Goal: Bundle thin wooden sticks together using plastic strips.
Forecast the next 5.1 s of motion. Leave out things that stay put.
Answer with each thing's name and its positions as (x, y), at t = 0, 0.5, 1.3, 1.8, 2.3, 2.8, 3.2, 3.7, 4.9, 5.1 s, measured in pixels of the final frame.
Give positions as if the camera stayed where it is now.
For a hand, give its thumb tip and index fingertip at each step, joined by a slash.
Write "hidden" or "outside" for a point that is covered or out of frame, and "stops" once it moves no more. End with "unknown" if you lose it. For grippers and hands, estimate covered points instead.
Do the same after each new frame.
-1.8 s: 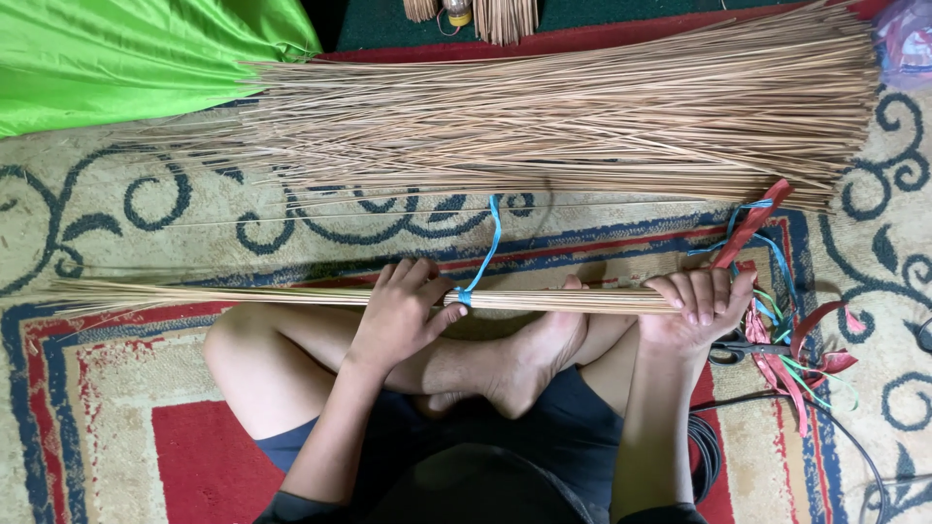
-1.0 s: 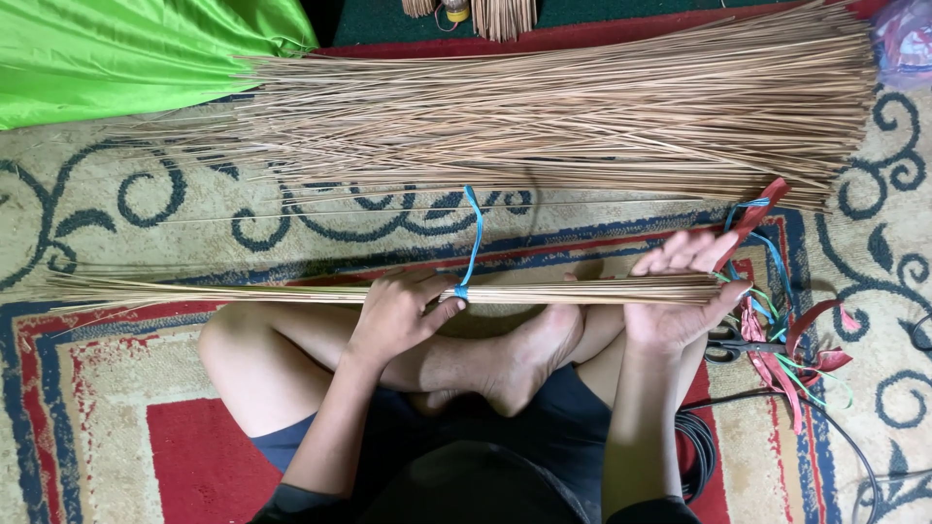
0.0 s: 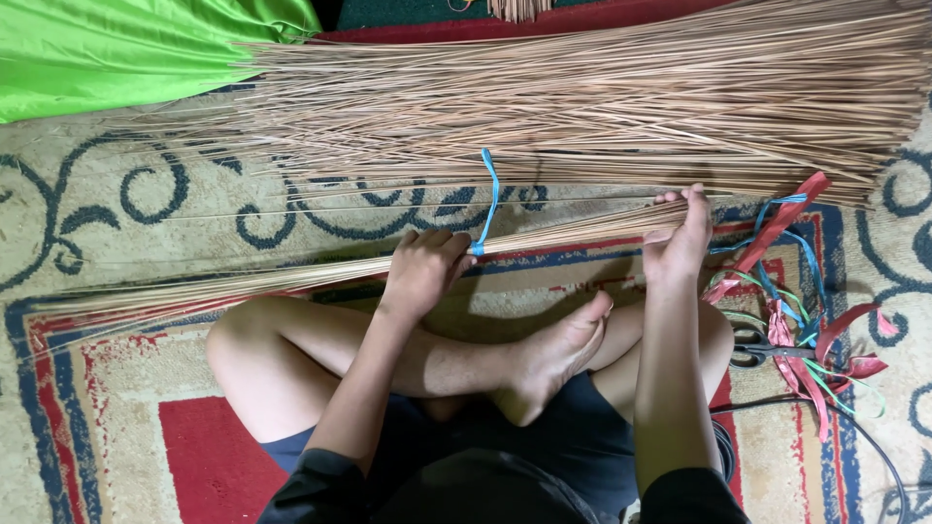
blue plastic strip: (479, 245) (493, 252) (490, 257) (491, 257) (492, 258) (490, 254) (489, 255) stops
left hand: (476, 258)/(467, 245) (485, 265)/(478, 247) (477, 247)/(469, 253) (474, 247)/(468, 250) (479, 246)/(465, 249) (487, 248)/(470, 255) (483, 248)/(470, 249) (475, 237)/(462, 257) (486, 223)/(495, 229) (476, 218)/(480, 237)
right hand: (697, 188)/(687, 197) (499, 249)/(511, 239) (502, 240)/(492, 247) (498, 261)/(489, 268) (504, 258)/(493, 266) (493, 267)/(497, 271) (490, 267)/(487, 280) (498, 271)/(494, 278) (497, 271)/(505, 279) (493, 272)/(496, 273)

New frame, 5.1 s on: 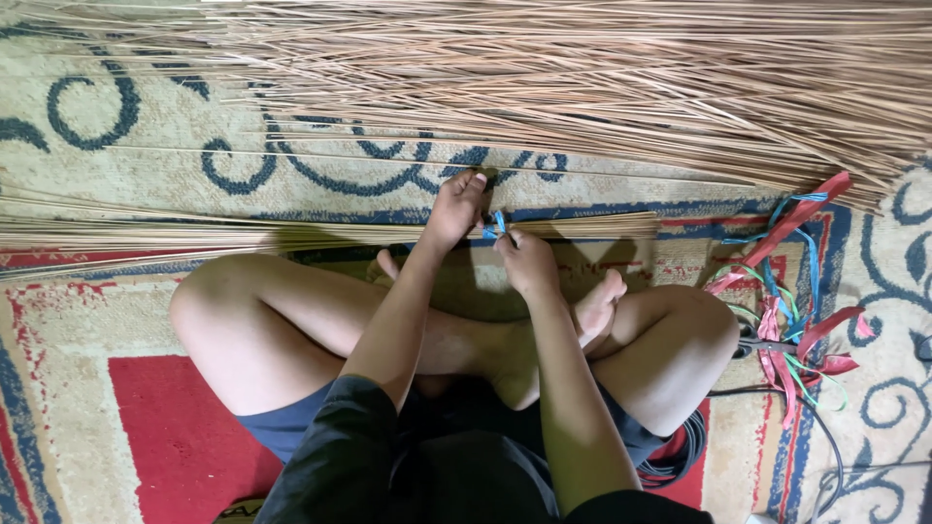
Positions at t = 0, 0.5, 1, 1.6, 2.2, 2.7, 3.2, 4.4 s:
thin bundle of wooden sticks: (342, 236) (348, 242) (360, 244) (420, 238) (409, 241) (391, 252) (372, 252) (378, 217)
blue plastic strip: (495, 226) (500, 244) (497, 239) (516, 230) (515, 228) (510, 223) (513, 242) (509, 202)
left hand: (481, 176)/(484, 198) (478, 235)/(471, 216) (480, 248)/(472, 225) (508, 239)/(499, 226) (502, 236)/(493, 226) (490, 235)/(485, 221) (505, 237)/(495, 236) (464, 225)/(467, 228)
right hand: (494, 238)/(495, 238) (525, 244)/(546, 224) (513, 243)/(509, 244) (520, 241)/(519, 223) (549, 224)/(547, 222) (522, 218)/(527, 210) (511, 223)/(514, 237) (500, 203)/(501, 203)

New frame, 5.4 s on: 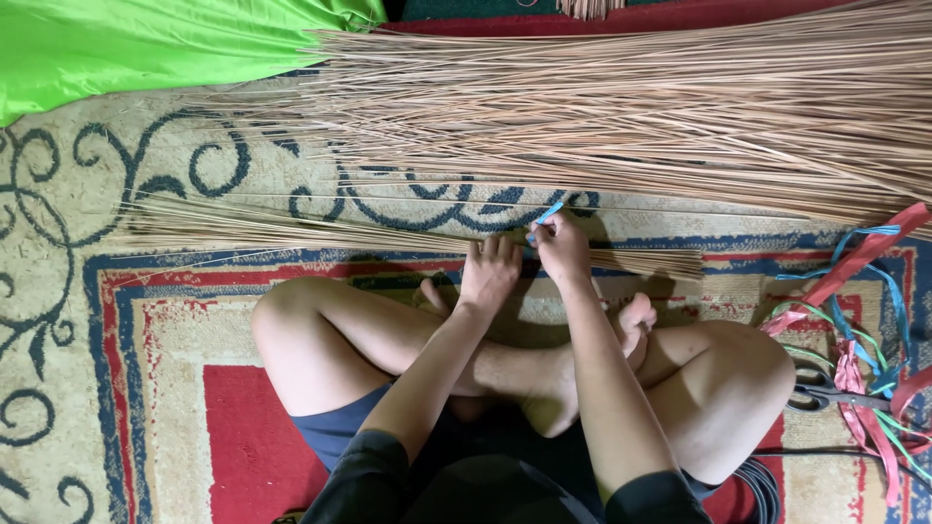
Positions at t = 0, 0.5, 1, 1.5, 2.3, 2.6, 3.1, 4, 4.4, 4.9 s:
left hand: (507, 252)/(509, 255) (482, 257)/(486, 258) (486, 251)/(470, 260) (485, 253)/(490, 257) (519, 256)/(521, 267) (517, 255)/(520, 267) (503, 268)/(504, 270) (520, 265)/(523, 266) (520, 257)/(522, 264) (518, 256)/(520, 263)
right hand: (535, 227)/(534, 225) (532, 227)/(534, 225) (533, 234)/(539, 232) (528, 239)/(533, 238) stops

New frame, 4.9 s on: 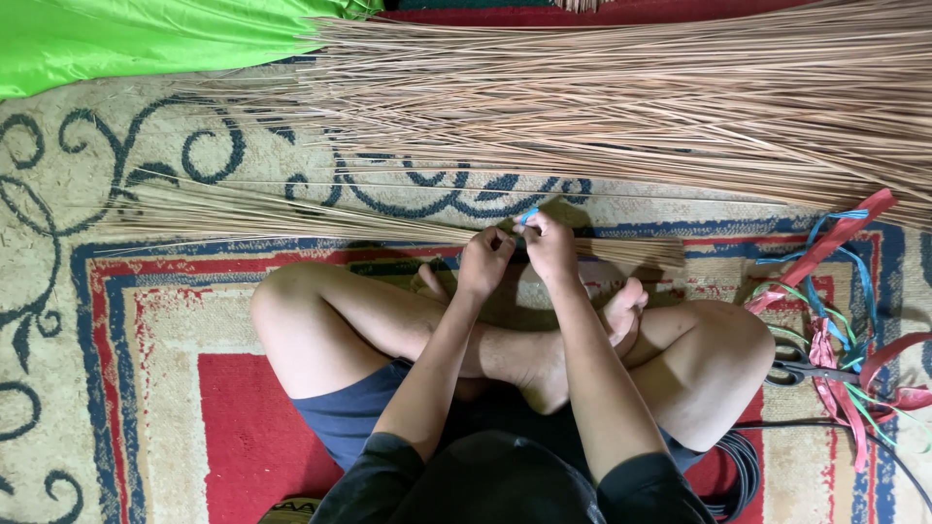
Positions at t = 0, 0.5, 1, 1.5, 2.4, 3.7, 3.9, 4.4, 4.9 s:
blue plastic strip: (524, 218) (506, 215) (520, 235) (517, 229) (521, 237) (526, 239) (526, 235) (527, 232) (529, 220)
left hand: (509, 239)/(511, 247) (503, 228)/(503, 237) (501, 228)/(519, 207) (495, 217)/(501, 224) (491, 198)/(500, 227) (511, 237)/(514, 241) (512, 231)/(515, 236) (513, 226)/(514, 235) (523, 232)/(521, 240)

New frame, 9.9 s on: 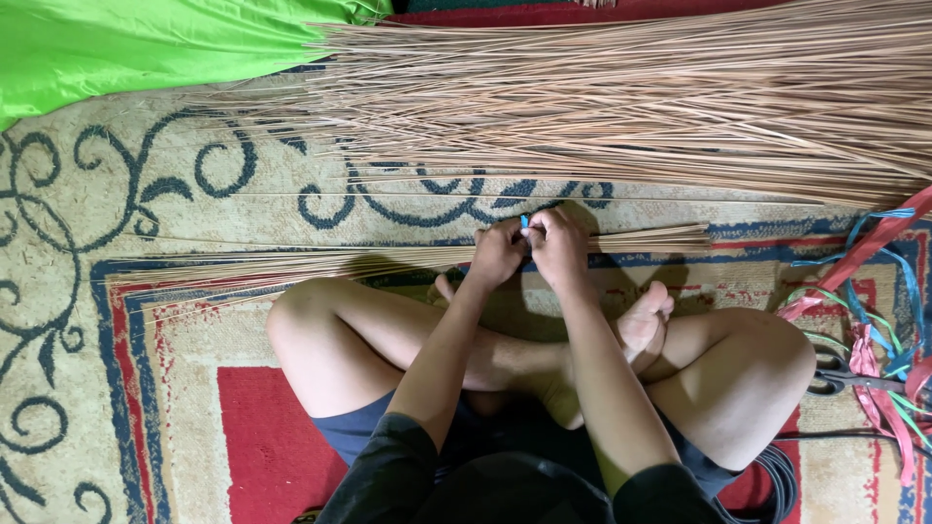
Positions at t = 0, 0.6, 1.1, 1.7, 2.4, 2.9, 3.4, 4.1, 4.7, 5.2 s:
left hand: (525, 240)/(526, 241) (521, 236)/(523, 236) (517, 235)/(517, 235) (523, 237)/(520, 236) (524, 236)/(520, 241) (523, 236)/(519, 239) (522, 233)/(518, 233) (514, 225)/(512, 225) (521, 230)/(534, 211) (525, 230)/(516, 225)
right hand: (523, 232)/(532, 225) (532, 243)/(529, 240) (527, 239)/(534, 236) (526, 248)/(532, 238) (520, 256)/(532, 244) (533, 247)/(535, 236) (534, 245)/(541, 247) (532, 252)/(534, 257) (524, 252)/(533, 254) (524, 258)/(526, 260)

